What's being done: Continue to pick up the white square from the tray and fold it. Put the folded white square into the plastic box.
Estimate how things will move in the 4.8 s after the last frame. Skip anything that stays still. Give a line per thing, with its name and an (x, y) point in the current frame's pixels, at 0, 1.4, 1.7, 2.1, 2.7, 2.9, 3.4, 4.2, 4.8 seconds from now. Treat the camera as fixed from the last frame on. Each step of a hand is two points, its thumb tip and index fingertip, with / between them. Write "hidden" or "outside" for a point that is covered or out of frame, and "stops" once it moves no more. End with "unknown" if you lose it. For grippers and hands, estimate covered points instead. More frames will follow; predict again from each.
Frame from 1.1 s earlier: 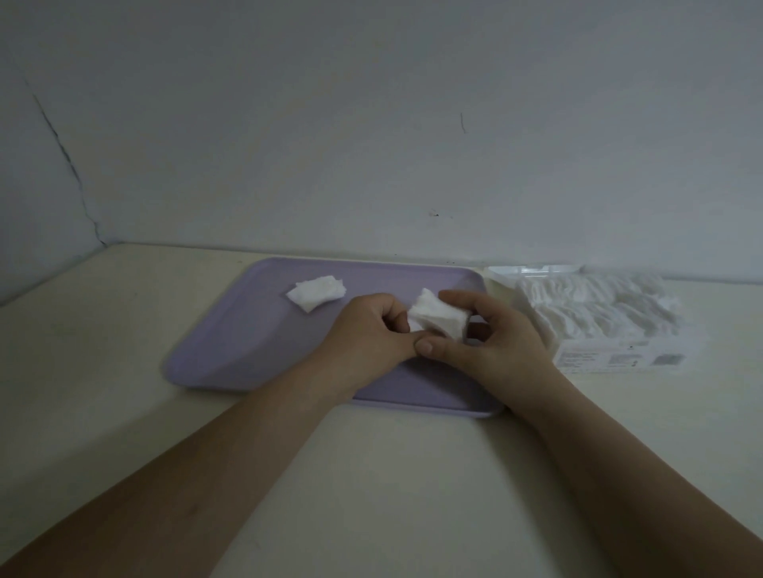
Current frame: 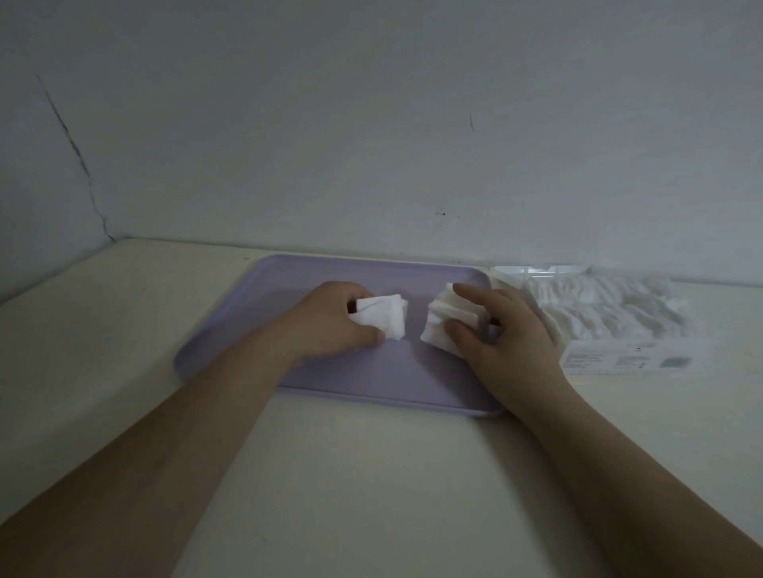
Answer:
stack of white cotton squares: (453, 319) (448, 311) (448, 316) (441, 315) (426, 329) (428, 328) (429, 329) (662, 271) outside
white cotton square: (380, 316) (416, 325) (411, 328) (422, 348) hidden hidden hidden hidden hidden
left hand: (379, 335)/(378, 316) (430, 337)/(416, 337) (413, 338)/(399, 312) (417, 356)/(410, 338) (421, 371)/(429, 313) (429, 368)/(415, 327) (440, 366)/(432, 328) (648, 276)/(650, 281) (697, 330)/(701, 328)
right hand: (454, 324)/(454, 287) (436, 332)/(451, 294) (445, 325)/(457, 295) (436, 335)/(445, 300) (437, 357)/(432, 297) (440, 357)/(435, 292) (440, 317)/(431, 284) (693, 261)/(655, 286) outside

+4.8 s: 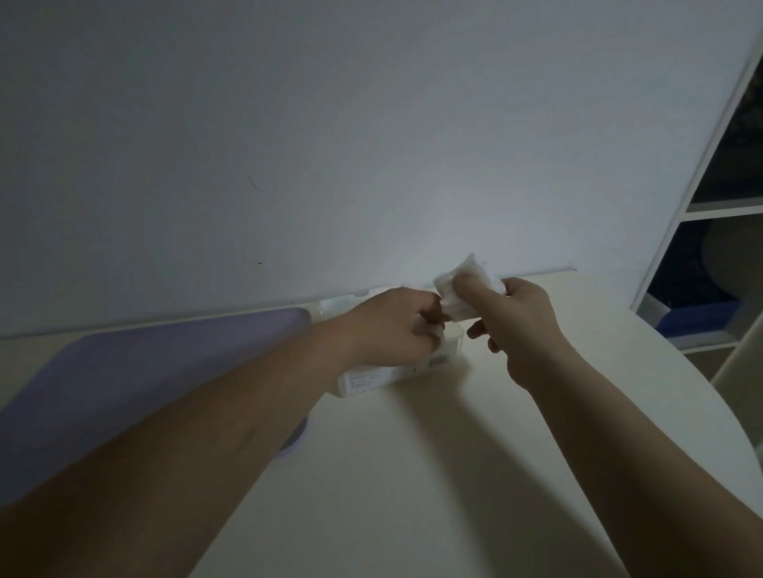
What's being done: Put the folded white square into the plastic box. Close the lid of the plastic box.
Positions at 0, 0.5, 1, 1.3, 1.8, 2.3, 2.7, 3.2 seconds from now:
stack of white cotton squares: (466, 288) (443, 302) (425, 309) hidden hidden hidden hidden hidden
clear plastic box with hinged lid: (395, 350) (395, 350) (395, 350) (395, 350) (395, 350) (369, 347) (378, 350) (396, 345)
left hand: (433, 335)/(439, 331) (420, 339)/(413, 348) (403, 346)/(415, 338) (403, 347)/(415, 340) (401, 345)/(408, 339) (314, 306)/(312, 303) (334, 324)/(327, 319) (332, 347)/(350, 312)
right hand: (465, 285)/(469, 302) (429, 304)/(449, 315) (420, 329)/(437, 309) (422, 333)/(440, 318) (394, 327)/(428, 315) (363, 312)/(366, 289) (379, 334)/(379, 318) (469, 294)/(436, 308)

